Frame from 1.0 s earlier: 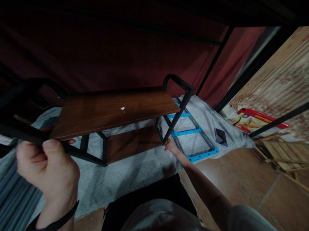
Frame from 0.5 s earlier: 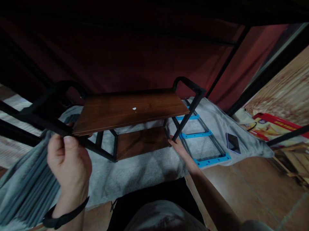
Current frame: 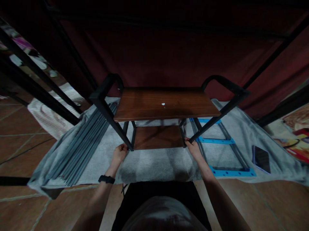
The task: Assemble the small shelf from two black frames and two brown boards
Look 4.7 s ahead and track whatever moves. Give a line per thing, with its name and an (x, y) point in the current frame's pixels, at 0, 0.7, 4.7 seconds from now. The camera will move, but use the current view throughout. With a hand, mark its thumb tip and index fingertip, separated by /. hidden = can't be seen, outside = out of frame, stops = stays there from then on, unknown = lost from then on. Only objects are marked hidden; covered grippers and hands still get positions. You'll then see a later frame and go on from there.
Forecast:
small shelf with black frames and brown boards: (162, 112) (160, 113) (153, 114)
right hand: (186, 140)/(183, 141) (185, 141)/(183, 141) (187, 140)/(190, 130)

